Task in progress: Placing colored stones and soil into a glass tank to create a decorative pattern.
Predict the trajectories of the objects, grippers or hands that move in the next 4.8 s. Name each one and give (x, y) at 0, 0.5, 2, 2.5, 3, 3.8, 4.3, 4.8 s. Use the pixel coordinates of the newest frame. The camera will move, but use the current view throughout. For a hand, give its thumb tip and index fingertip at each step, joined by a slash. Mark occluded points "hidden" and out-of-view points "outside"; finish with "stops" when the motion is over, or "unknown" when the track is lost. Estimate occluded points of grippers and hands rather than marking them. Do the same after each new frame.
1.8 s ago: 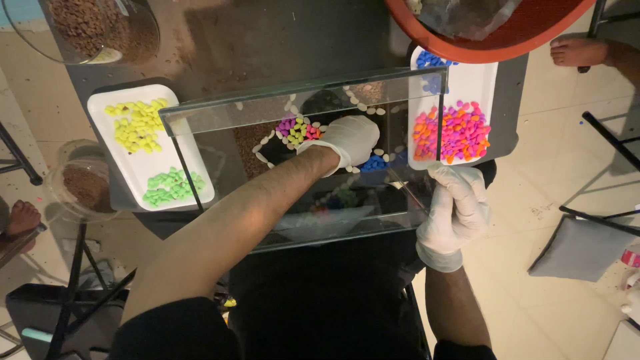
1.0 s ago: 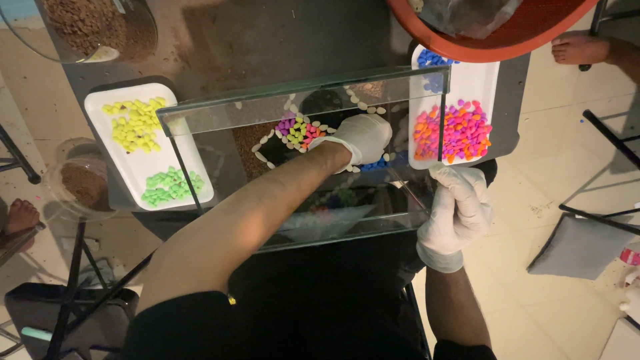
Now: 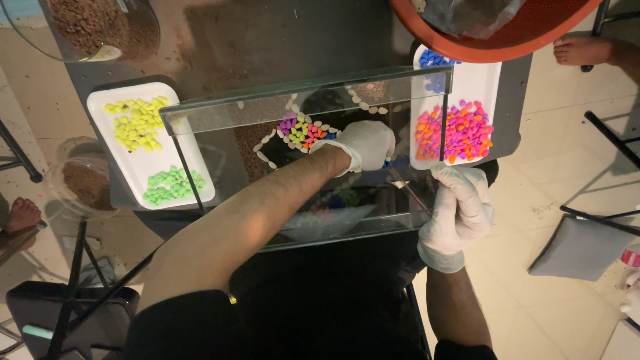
left hand: (386, 152)/(381, 160) (378, 157)/(376, 164) (372, 155)/(375, 163) (374, 148)/(365, 156) (416, 143)/(390, 152) (517, 293)/(506, 280) (546, 323)/(497, 303) (394, 264)/(357, 297)
right hand: (447, 175)/(437, 171) (445, 175)/(436, 171) (447, 176)/(437, 172) (445, 178)/(435, 174) (444, 186)/(434, 176) (500, 283)/(476, 265) (515, 213)/(485, 227) (532, 92)/(509, 119)

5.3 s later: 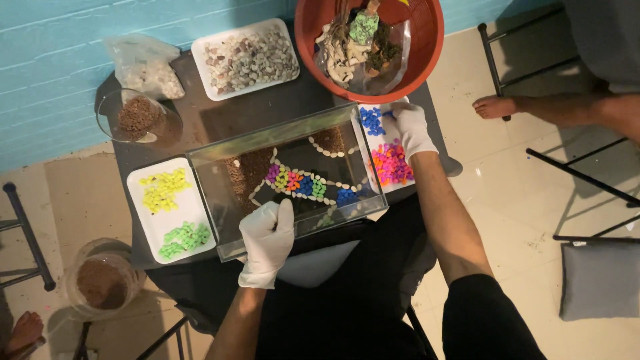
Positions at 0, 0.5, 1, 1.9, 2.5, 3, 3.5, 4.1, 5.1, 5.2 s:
handful of pink, orange and purple stones: hidden hidden hidden hidden (426, 181) (375, 230) (314, 288) (299, 288) stops
left hand: (285, 201)/(275, 237) (282, 195)/(274, 232) (284, 196)/(279, 228) (285, 197)/(279, 228) (283, 197)/(284, 218) (335, 255)/(342, 253) (318, 249)/(337, 239) (283, 265)/(310, 245) (285, 261)/(315, 239) (282, 261)/(313, 239)
right hand: (390, 110)/(390, 102) (404, 114)/(400, 111) (374, 159)/(379, 148) (370, 155)/(378, 156) (429, 146)/(433, 171) (336, 257)/(338, 280) (314, 273)/(309, 285) (309, 301)/(304, 293) (311, 301)/(294, 289) (310, 301)/(294, 292)

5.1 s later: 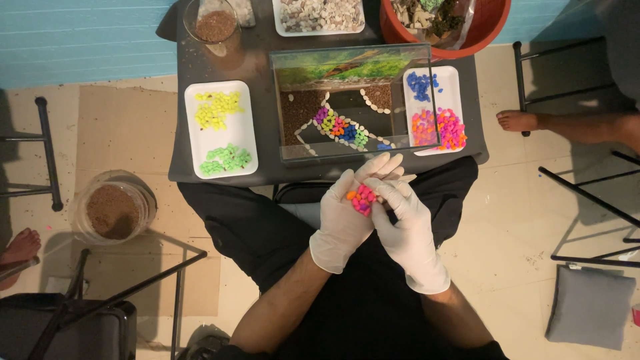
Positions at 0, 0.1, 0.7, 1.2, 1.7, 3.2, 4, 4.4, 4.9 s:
handful of pink, orange and purple stones: (362, 199) (361, 198) (359, 196) (354, 193) (347, 179) (299, 120) (330, 127) (347, 157) (356, 179)
small pink stone: hidden hidden hidden hidden (374, 170) (362, 141) hidden hidden hidden
left hand: (350, 170)/(381, 155) (348, 169)/(380, 154) (345, 168)/(379, 152) (344, 167)/(375, 149) (335, 154)/(363, 140) (305, 94)/(302, 117) (319, 103)/(344, 86) (332, 128)/(360, 109) (344, 137)/(381, 123)
right hand: (376, 200)/(368, 181) (377, 199)/(368, 182) (371, 199)/(364, 189) (369, 196)/(363, 187) (375, 176)/(371, 172) (375, 147)/(375, 150) (358, 114)/(351, 103) (357, 153)/(350, 131) (358, 173)/(347, 153)

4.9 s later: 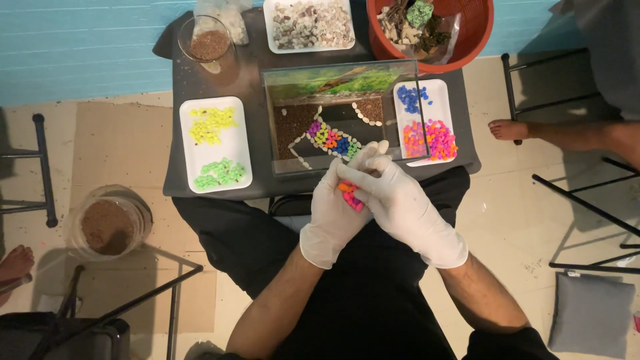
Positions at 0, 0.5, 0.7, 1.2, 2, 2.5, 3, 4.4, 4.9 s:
handful of pink, orange and purple stones: (350, 196) (352, 198) (353, 199) (352, 201) (347, 182) (303, 155) (289, 129) (303, 135) (328, 158)
small pink stone: hidden hidden (364, 187) (368, 186) (374, 135) (377, 110) hidden (365, 154) (365, 154)
left hand: (338, 155)/(373, 141) (339, 158)/(378, 146) (342, 157)/(378, 146) (350, 164)/(376, 150) (349, 152)/(359, 137) (290, 126)/(310, 131) (286, 100)/(289, 123) (291, 112)/(309, 115) (312, 131)/(338, 113)
right hand: (352, 191)/(340, 172) (358, 191)/(347, 180) (358, 188)/(348, 179) (361, 188)/(354, 180) (358, 160)/(350, 149) (374, 117)/(370, 109) (371, 152)/(371, 154) (367, 124)/(363, 124) (358, 146)/(352, 136)

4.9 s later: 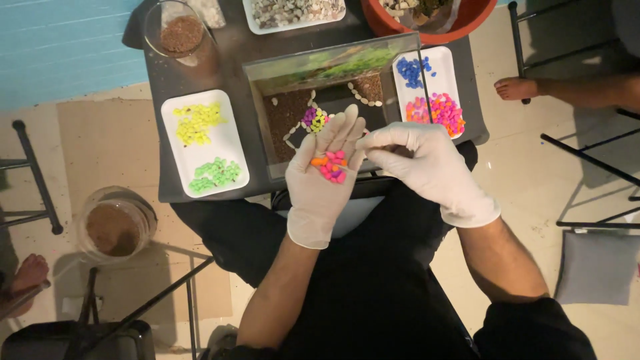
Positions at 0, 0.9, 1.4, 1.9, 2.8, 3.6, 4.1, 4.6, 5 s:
handful of pink, orange and purple stones: (331, 166) (354, 205) (360, 205) (360, 196) (352, 172) hidden hidden hidden hidden
small pink stone: hidden hidden hidden (370, 180) hidden (366, 121) hidden hidden hidden
left hand: (311, 137)/(338, 115) (332, 165)/(366, 144) (353, 171)/(378, 146) (352, 161)/(376, 138) (348, 131)/(364, 119) (271, 88)/(276, 121) (275, 85)/(278, 115) stops
right hand: (364, 153)/(356, 143) (363, 210)/(349, 191) (366, 199)/(361, 189) (368, 187)/(358, 180) (359, 146)/(355, 141) (364, 128)/(362, 126) (371, 138)/(373, 135) stops

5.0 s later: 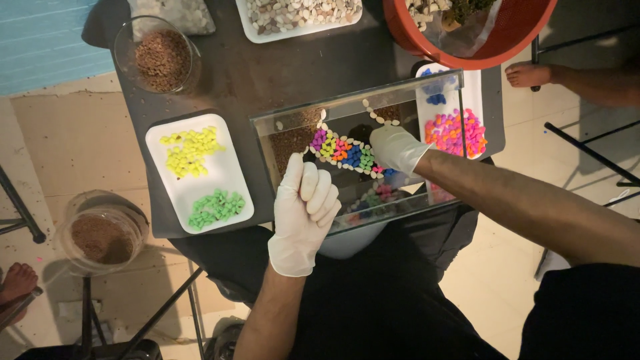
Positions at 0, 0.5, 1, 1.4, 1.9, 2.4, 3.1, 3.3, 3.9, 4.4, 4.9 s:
handful of pink, orange and purple stones: hidden hidden hidden hidden hidden hidden (322, 203) (342, 221) (374, 261) (374, 255) (372, 256)
left hand: (296, 155)/(303, 198) (297, 156)/(303, 198) (296, 155)/(303, 197) (295, 154)/(302, 197) (295, 156)/(302, 197) (293, 155)/(301, 196) (303, 169)/(326, 178) (322, 188)/(353, 182) (343, 229)/(393, 204) (347, 236)/(393, 215) (348, 235)/(394, 217)
right hand: (382, 161)/(385, 154) (383, 165)/(388, 160) (381, 166)/(387, 163) (382, 165)/(387, 160) (381, 163)/(386, 155) (377, 165)/(381, 155) (398, 155)/(385, 145) (411, 183)/(394, 173) (399, 293)/(388, 284) (387, 312)/(372, 293) (388, 310)/(374, 300)

